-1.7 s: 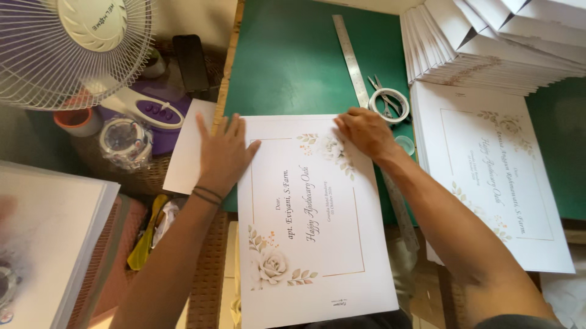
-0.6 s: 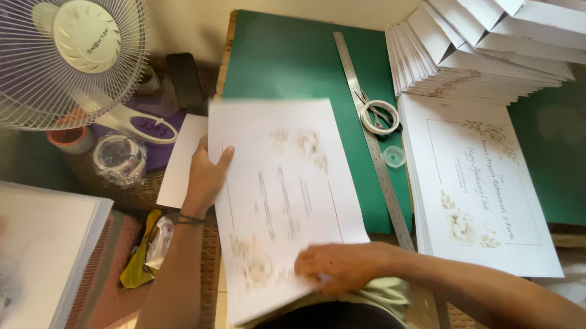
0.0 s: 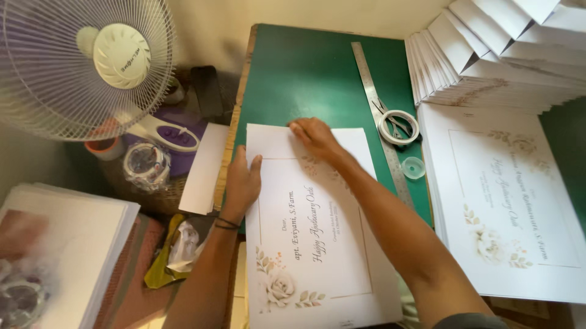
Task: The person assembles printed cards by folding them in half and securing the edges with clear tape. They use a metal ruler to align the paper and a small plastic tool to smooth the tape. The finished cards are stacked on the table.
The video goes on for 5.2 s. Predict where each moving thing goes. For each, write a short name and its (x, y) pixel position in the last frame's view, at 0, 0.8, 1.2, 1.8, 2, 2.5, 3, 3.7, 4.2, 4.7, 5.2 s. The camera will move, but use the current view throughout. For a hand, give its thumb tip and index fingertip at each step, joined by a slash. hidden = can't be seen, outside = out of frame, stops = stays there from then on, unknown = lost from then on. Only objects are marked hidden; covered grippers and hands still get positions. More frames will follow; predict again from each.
white tape backing strip: hidden hidden hidden hidden hidden hidden (246, 141) (322, 151) hidden hidden hidden
left hand: (260, 157)/(252, 148) (261, 154)/(256, 139) (261, 165)/(245, 148) (267, 167)/(247, 146) (269, 167)/(247, 147) (266, 168)/(251, 148) (267, 169)/(252, 147) (265, 168)/(252, 149) (272, 169)/(252, 148) (265, 171)/(248, 149) (264, 161)/(252, 136)
right hand: (296, 129)/(294, 122) (326, 144)/(329, 141) (310, 162)/(308, 152) (248, 128)/(247, 126) (242, 124)/(242, 126) (247, 136)/(249, 135) (250, 135)/(254, 136) (337, 165)/(334, 156) unknown

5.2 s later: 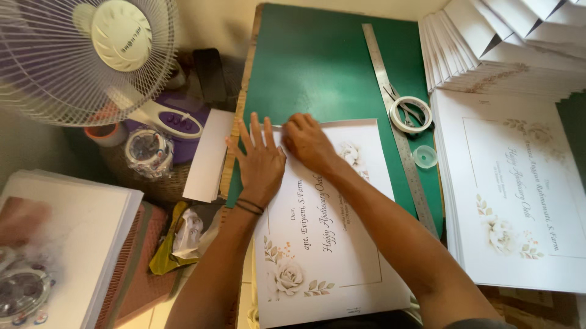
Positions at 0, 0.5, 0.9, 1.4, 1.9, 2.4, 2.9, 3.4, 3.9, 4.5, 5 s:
white floral printed card: (328, 216) (318, 224) (317, 211) (322, 185) (310, 144) (304, 152) (305, 151) (299, 144) (300, 146) (300, 146) (308, 147)
long metal ruler: (401, 142) (401, 142) (401, 142) (374, 151) (333, 142) (325, 147) (325, 141) (323, 141) (326, 142) (318, 146) (324, 145)
left hand: (278, 147)/(266, 121) (286, 156)/(260, 135) (325, 287)/(317, 228) (317, 284)/(328, 230) (318, 144)/(293, 107) (313, 97)/(301, 72) (314, 99)/(302, 74) (312, 98)/(301, 74) (319, 96)/(304, 74) (317, 158)/(309, 104) (321, 159)/(311, 100)
right hand: (286, 141)/(289, 131) (350, 159)/(369, 146) (385, 246)/(397, 203) (404, 251)/(395, 211) (339, 247)/(345, 208) (341, 225)/(348, 203) (340, 223)/(348, 195) (337, 225)/(351, 190) (340, 223)/(348, 191) (383, 219)/(396, 195) (365, 101)/(330, 113)

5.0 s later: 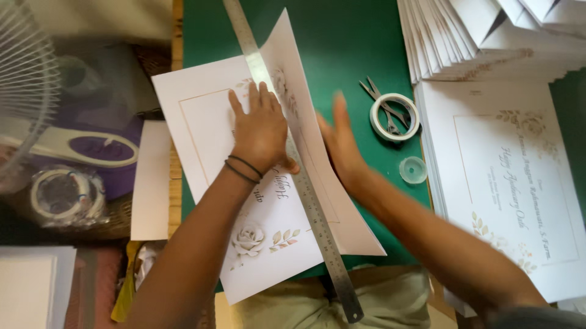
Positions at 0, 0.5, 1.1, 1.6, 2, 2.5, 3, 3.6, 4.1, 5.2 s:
white floral printed card: (273, 164) (268, 169) (278, 170) (274, 165) (249, 173) (248, 173) (251, 175) (245, 173) (248, 176) (277, 223)
long metal ruler: (293, 157) (294, 161) (296, 180) (353, 162) (293, 158) (287, 168) (288, 168) (299, 169) (335, 153) (339, 144)
small round clear plastic lid: (413, 170) (413, 170) (413, 170) (413, 170) (413, 170) (335, 213) (258, 28) (358, 266) (406, 177) (406, 177)
left hand: (291, 175)/(268, 95) (293, 166)/(277, 101) (274, 139)/(250, 103) (266, 141)/(245, 106) (309, 185)/(291, 123) (307, 205)/(286, 136) (308, 207)/(273, 130) (313, 212)/(287, 133) (322, 269)/(317, 206) (247, 163)/(218, 128)
right hand: (342, 103)/(295, 112) (351, 185)/(318, 155) (353, 328)/(330, 274) (365, 258)/(362, 251) (331, 269)/(324, 225) (350, 233)/(330, 225) (251, 46)/(252, 32) (367, 282)/(359, 264) (359, 278)/(364, 268) (410, 277)/(404, 238)

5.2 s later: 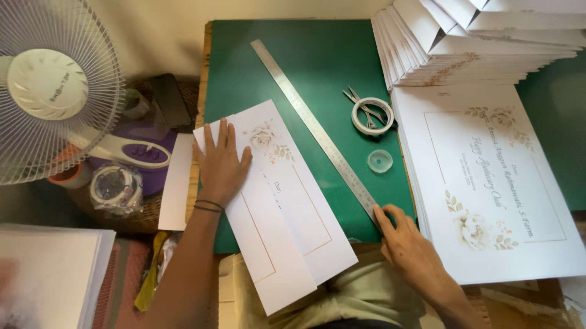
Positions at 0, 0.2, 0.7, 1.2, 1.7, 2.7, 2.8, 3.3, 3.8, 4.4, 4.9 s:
white floral printed card: (273, 201) (271, 196) (268, 176) (266, 169) (262, 167) (257, 160) stops
long metal ruler: (319, 133) (315, 129) (289, 105) (282, 96) (286, 115) (291, 119) (291, 120) (290, 121) (279, 129) stops
left hand: (249, 150)/(229, 124) (250, 138)/(230, 114) (250, 106)/(227, 90) (262, 91)/(241, 64) (276, 108)/(258, 83) (274, 104)/(258, 80) (274, 104)/(257, 80) (283, 103)/(260, 82) (291, 158)/(267, 100) stops
right hand: (385, 243)/(377, 208) (381, 247)/(365, 207) (341, 238)/(333, 201) (319, 247)/(320, 207) (317, 231)/(322, 208) (313, 240)/(320, 198) (313, 239)/(321, 197) (313, 232)/(319, 200) (332, 274)/(330, 218) (310, 145)/(294, 145) (304, 114)/(289, 113)

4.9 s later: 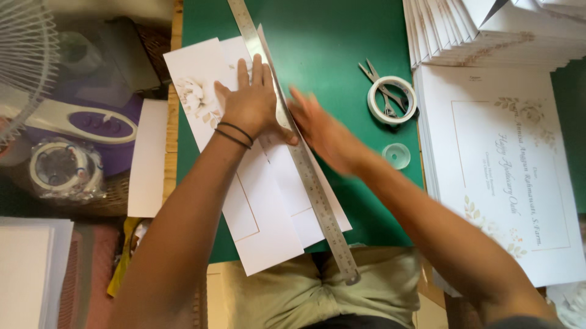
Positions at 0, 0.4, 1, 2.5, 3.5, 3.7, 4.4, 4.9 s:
white floral printed card: (255, 151) (254, 149) (253, 154) (256, 148) (299, 203) (334, 215) (458, 177) (540, 193)
long metal ruler: (289, 133) (316, 160) (326, 156) (294, 130) (405, 198) stops
small round clear plastic lid: (396, 156) (396, 156) (396, 156) (303, 116) (429, 161) stops
left hand: (291, 150)/(262, 65) (299, 144)/(263, 72) (307, 154)/(297, 113) (303, 176)/(276, 105) (342, 312)/(351, 282) outside outside/(307, 327) outside
right hand: (320, 101)/(295, 91) (339, 283)/(332, 262) (344, 277)/(341, 230) (312, 126)/(316, 126) (351, 295)/(344, 301) (414, 302)/(394, 319) (461, 303)/(433, 311) (498, 292)/(479, 295)

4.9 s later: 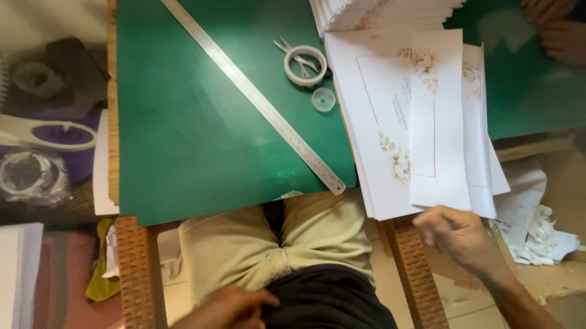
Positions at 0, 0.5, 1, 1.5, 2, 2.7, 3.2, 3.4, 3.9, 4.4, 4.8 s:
white tape roll: (305, 66) (305, 66) (305, 66) (305, 66) (305, 66) (273, 111) (278, 219) (279, 213) (301, 240) (310, 225) (313, 225)
white floral printed card: (403, 119) (391, 110) (410, 110) (483, 148) (192, 210) (126, 220) (129, 196) (129, 196) (161, 202) (170, 192) (169, 192)
left hand: (261, 319)/(273, 306) (259, 268)/(270, 235) (257, 252)/(263, 219) (281, 237)/(285, 198) (87, 235)/(105, 229) (23, 240)/(17, 233) (127, 176)/(129, 165) (256, 189)/(263, 192) (192, 85)/(190, 86) (199, 78)/(197, 80) (200, 79)/(198, 80)
right hand: (431, 217)/(420, 227) (388, 219)/(363, 206) (392, 220)/(384, 204) (466, 165)/(454, 135) (269, 130)/(258, 114) (280, 134)/(286, 128) (293, 240)/(289, 236) (294, 239)/(290, 233) (305, 224)/(301, 217) (307, 209)/(304, 207) (310, 205)/(308, 205)

